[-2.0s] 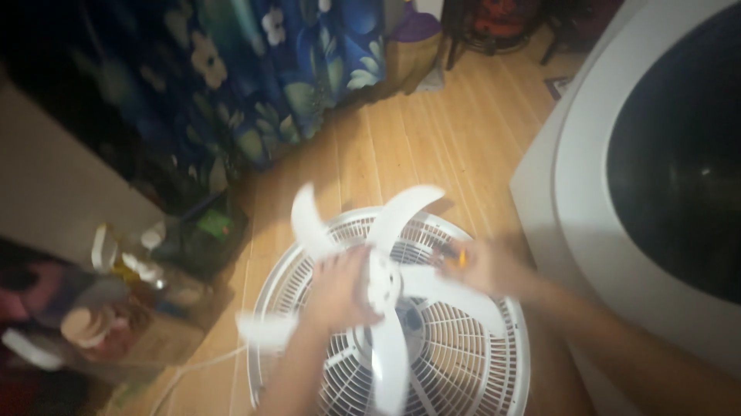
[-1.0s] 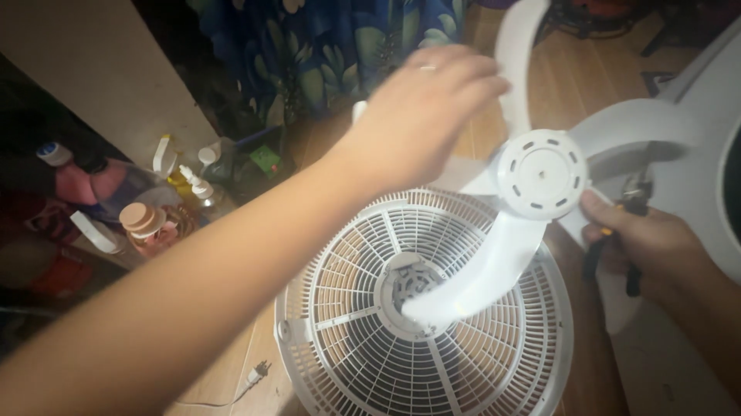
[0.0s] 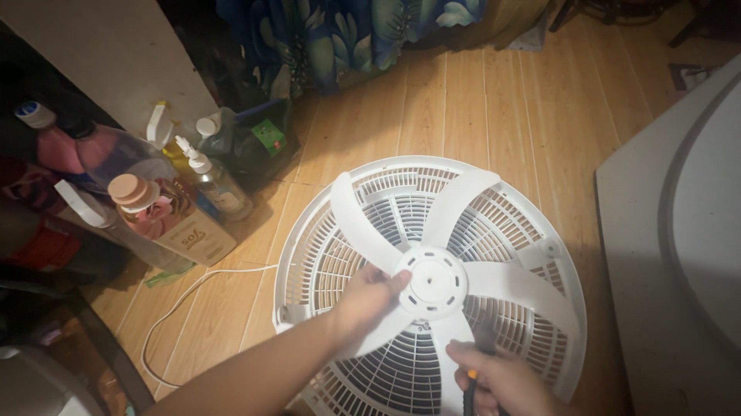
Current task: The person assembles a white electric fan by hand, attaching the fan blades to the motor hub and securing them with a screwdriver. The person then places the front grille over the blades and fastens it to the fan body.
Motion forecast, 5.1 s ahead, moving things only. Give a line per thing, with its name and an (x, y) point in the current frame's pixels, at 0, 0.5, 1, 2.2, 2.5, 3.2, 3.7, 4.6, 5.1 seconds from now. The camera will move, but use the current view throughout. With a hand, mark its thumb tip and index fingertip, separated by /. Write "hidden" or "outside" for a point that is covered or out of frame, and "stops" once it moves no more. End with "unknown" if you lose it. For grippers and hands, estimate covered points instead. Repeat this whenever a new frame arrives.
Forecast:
white five-blade fan propeller: (430, 281) (433, 287) (483, 278) (434, 286) (433, 283) (433, 283) (430, 277) (427, 280) (428, 286)
orange and black pliers: (476, 367) (518, 296) (549, 291) (511, 299) (508, 291) (507, 294) (502, 289) (486, 288) (509, 296)
left hand: (409, 276)/(407, 272) (412, 275)/(412, 265) (458, 256)/(438, 262) (420, 277)/(425, 261) (418, 272)/(424, 261) (420, 271)/(422, 254) (420, 264)/(421, 248) (418, 275)/(358, 253) (429, 313)/(405, 251)
right hand: (453, 348)/(458, 359) (480, 298)/(489, 270) (519, 277)/(535, 303) (482, 294)/(496, 312) (481, 292)/(495, 312) (478, 292)/(491, 302) (474, 287)/(487, 300) (465, 292)/(474, 289) (481, 287)/(483, 285)

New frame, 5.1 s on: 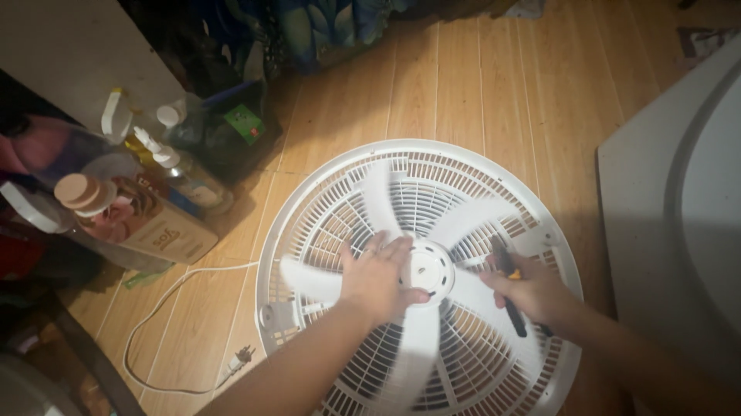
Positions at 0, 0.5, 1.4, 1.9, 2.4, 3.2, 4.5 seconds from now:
white five-blade fan propeller: (424, 272) (434, 267) (423, 261) (423, 261) (406, 266) stops
orange and black pliers: (509, 281) (499, 282) (418, 275) (352, 273) (351, 268) (354, 267) (360, 265)
left hand: (427, 299)/(404, 237) (437, 275)/(413, 230) (428, 254)/(446, 272) (366, 261)/(375, 257) (365, 262)/(376, 255) (372, 264)/(383, 258) (379, 264)/(384, 257)
right hand: (481, 272)/(484, 271) (478, 258)/(476, 274) (464, 274)/(455, 246) (425, 273)/(415, 247) (414, 275)/(411, 257) (431, 255)/(427, 254) (412, 268)/(426, 261)

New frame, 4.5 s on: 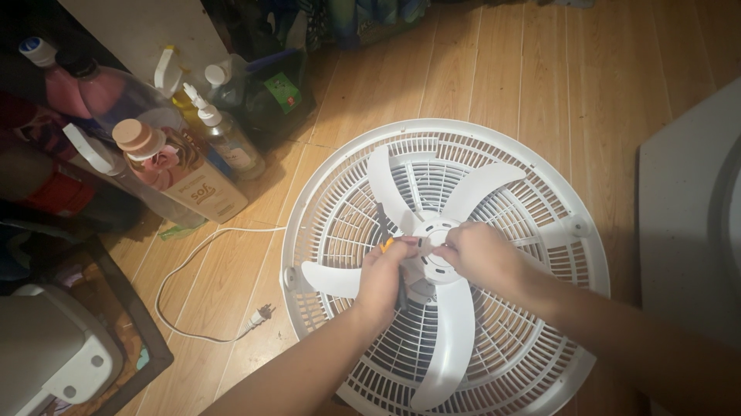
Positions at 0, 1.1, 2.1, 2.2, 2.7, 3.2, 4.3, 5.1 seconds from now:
white five-blade fan propeller: (437, 248) (437, 248) (437, 248) (437, 248) (437, 248) (437, 248) (450, 240) (449, 241)
orange and black pliers: (389, 245) (465, 257) (508, 252) (507, 247) (501, 235) (436, 224) (425, 199) (428, 199)
left hand: (410, 246)/(414, 240) (464, 276)/(467, 280) (463, 255)/(454, 246) (462, 255)/(458, 245) (468, 262)/(465, 243) (455, 234)/(467, 228) (441, 235)/(425, 210) (440, 234)/(426, 211)
right hand: (438, 254)/(452, 250) (482, 276)/(484, 270) (500, 265)/(505, 256) (500, 259)/(501, 256) (492, 250)/(495, 232) (469, 233)/(449, 226) (480, 252)/(454, 237) (465, 244)/(455, 239)

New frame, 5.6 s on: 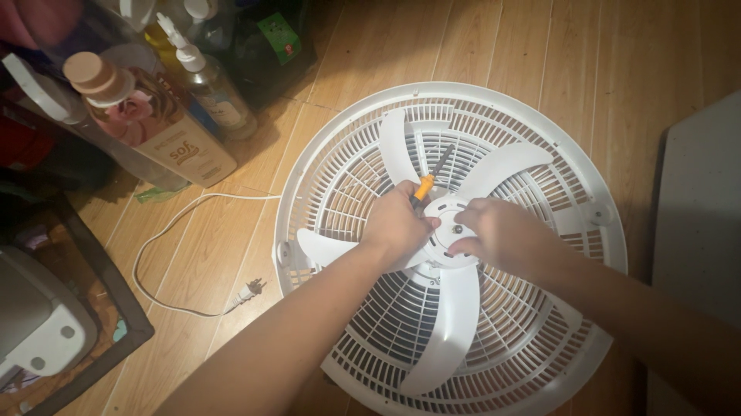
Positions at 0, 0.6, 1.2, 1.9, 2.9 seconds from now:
right hand: (455, 247)/(457, 226) (462, 238)/(452, 229) (461, 237)/(453, 226) (451, 240)/(478, 237) (463, 238)/(455, 228)

